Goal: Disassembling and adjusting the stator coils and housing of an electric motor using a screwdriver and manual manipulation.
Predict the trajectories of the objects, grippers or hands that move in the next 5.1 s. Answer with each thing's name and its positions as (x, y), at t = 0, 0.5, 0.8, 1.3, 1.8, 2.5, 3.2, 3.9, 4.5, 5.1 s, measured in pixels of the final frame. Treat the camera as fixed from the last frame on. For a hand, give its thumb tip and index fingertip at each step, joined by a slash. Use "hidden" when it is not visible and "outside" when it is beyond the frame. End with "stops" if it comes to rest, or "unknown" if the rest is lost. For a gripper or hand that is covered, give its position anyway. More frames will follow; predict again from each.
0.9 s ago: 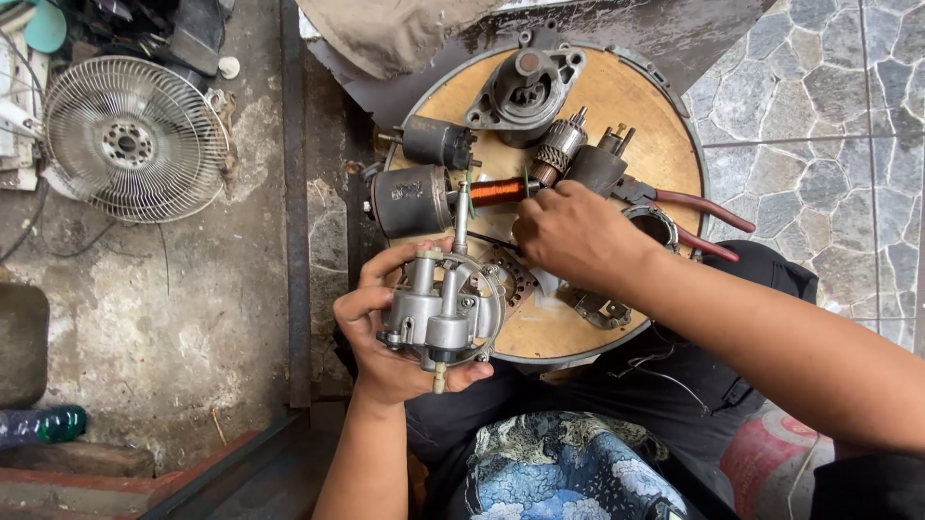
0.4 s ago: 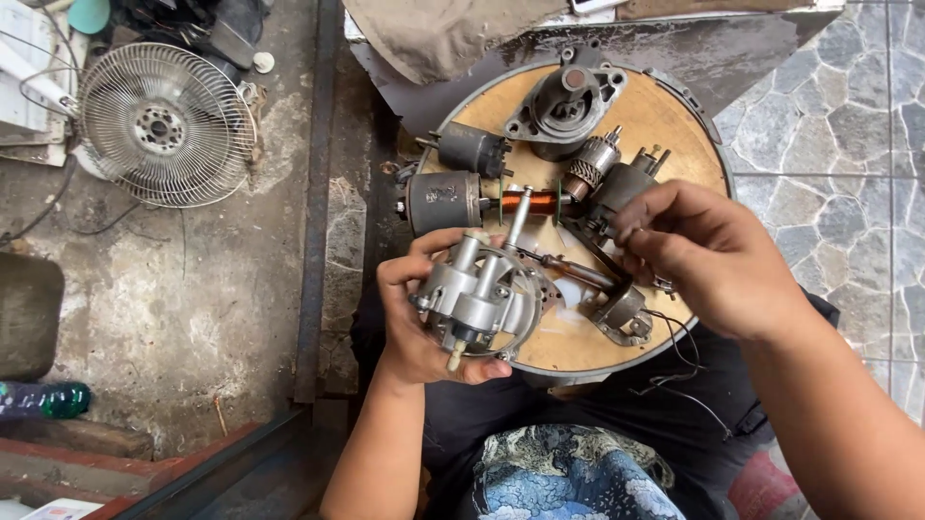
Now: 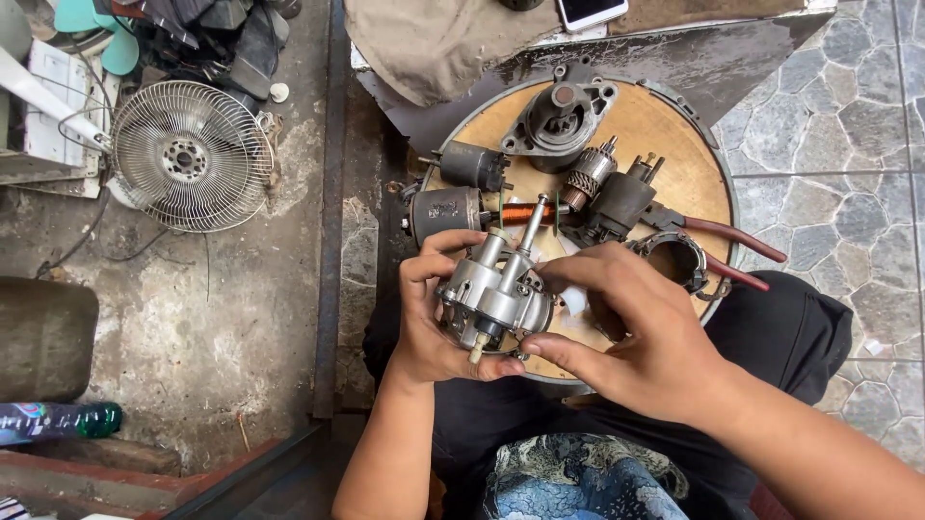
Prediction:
silver motor housing with gearbox and shaft: (494, 296) (497, 292) (504, 255) (504, 251) (505, 264) (493, 293) (516, 342) (517, 367) (521, 377) (518, 377)
left hand: (510, 370)/(454, 270) (501, 366)/(461, 263) (484, 352)/(443, 219) (516, 315)/(457, 218) (500, 310)/(482, 227) (452, 325)/(483, 234) (514, 404)/(515, 287) (493, 431)/(502, 323) (502, 424)/(522, 328) (500, 417)/(522, 334)
right hand: (529, 353)/(546, 275) (522, 347)/(531, 292) (507, 311)/(534, 256) (533, 303)/(526, 274) (535, 328)/(526, 298) (623, 265)/(610, 270) (593, 294)/(602, 279) (583, 325)/(589, 321) (564, 368)/(552, 360) (558, 352)/(535, 346)

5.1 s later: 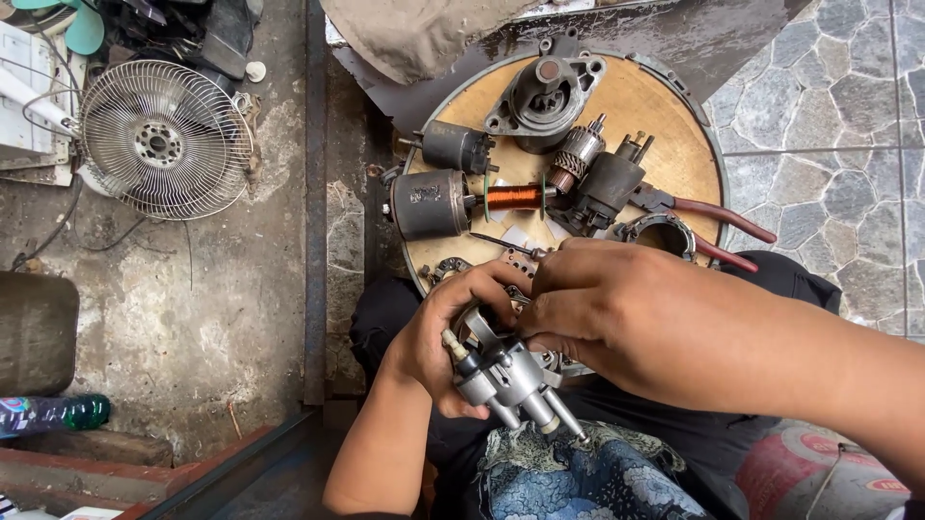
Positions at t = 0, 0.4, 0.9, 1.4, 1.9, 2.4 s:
silver motor housing with gearbox and shaft: (502, 368) (489, 360) (489, 328) (496, 328) stops
left hand: (484, 411)/(506, 323) (459, 403)/(504, 319) (452, 363)/(502, 284) (455, 365)/(506, 291) (470, 369)/(516, 294) (464, 365)/(512, 286)
right hand: (543, 342)/(519, 336) (529, 354)/(543, 338) (528, 328)/(517, 305) (539, 327)/(508, 291) (536, 323)/(553, 310) (546, 320)/(524, 293)

